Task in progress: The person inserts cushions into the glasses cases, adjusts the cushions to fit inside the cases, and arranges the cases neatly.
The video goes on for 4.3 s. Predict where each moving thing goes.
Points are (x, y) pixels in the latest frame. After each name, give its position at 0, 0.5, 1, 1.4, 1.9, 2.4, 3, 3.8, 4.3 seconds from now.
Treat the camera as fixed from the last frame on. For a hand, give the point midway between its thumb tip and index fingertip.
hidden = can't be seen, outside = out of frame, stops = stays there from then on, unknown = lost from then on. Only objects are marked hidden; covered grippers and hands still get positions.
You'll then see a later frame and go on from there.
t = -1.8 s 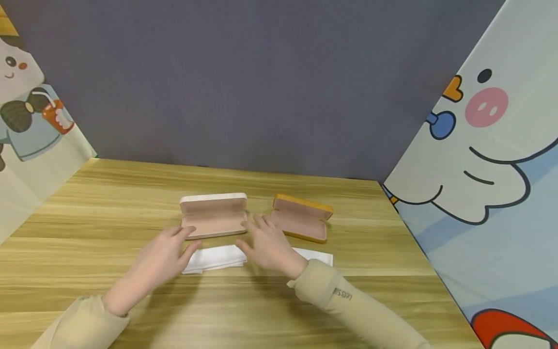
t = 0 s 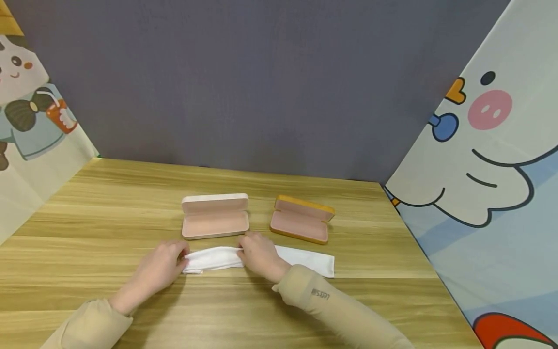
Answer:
folded white cloth: (214, 259) (214, 243) (215, 226) stops
left hand: (187, 262) (187, 243) (187, 225) (186, 225) (188, 225) (189, 224) (184, 207) (185, 203) (187, 207)
right hand: (241, 254) (242, 238) (242, 220) (239, 218) (238, 216) (240, 217) (239, 211) (241, 201) (244, 201)

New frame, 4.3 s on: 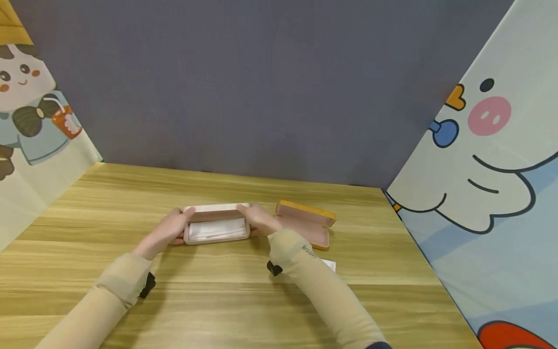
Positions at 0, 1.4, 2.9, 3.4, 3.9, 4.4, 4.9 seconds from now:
left hand: (189, 212) (190, 225) (188, 235) (199, 210) (242, 197) (274, 198) (288, 214)
right hand: (245, 205) (240, 224) (247, 225) (253, 215) (278, 205) (319, 212) (340, 228)

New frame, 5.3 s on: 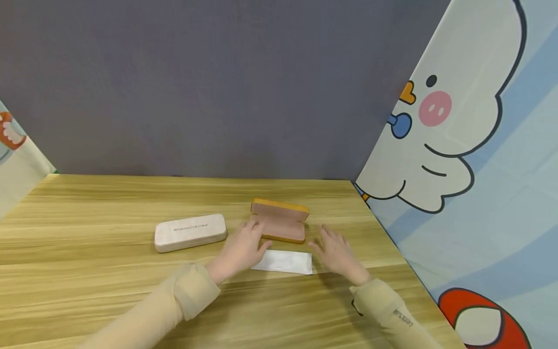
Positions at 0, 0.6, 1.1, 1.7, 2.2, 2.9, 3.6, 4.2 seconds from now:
folded white cloth: (282, 262) (282, 262) (284, 262) (284, 262) (282, 253) (281, 231) (279, 228) (278, 228)
left hand: (270, 234) (263, 256) (261, 257) (260, 258) (259, 249) (258, 225) (257, 221) (257, 221)
right hand: (316, 235) (310, 248) (307, 256) (309, 262) (309, 251) (304, 231) stops

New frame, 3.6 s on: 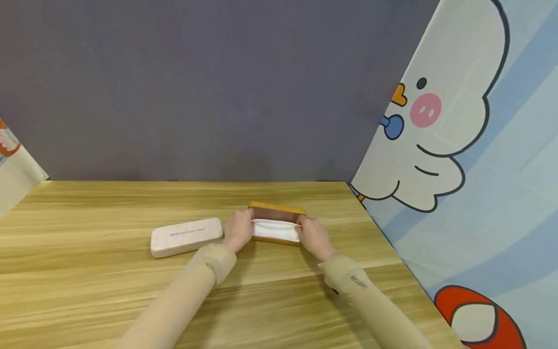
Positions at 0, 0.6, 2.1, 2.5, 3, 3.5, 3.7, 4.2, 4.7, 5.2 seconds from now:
left hand: (254, 224) (254, 224) (254, 204) (254, 205) (254, 207) (255, 210) (254, 211) (254, 215) (254, 217) (253, 220)
right hand: (299, 229) (299, 230) (303, 213) (303, 214) (303, 217) (299, 222) (299, 225) stops

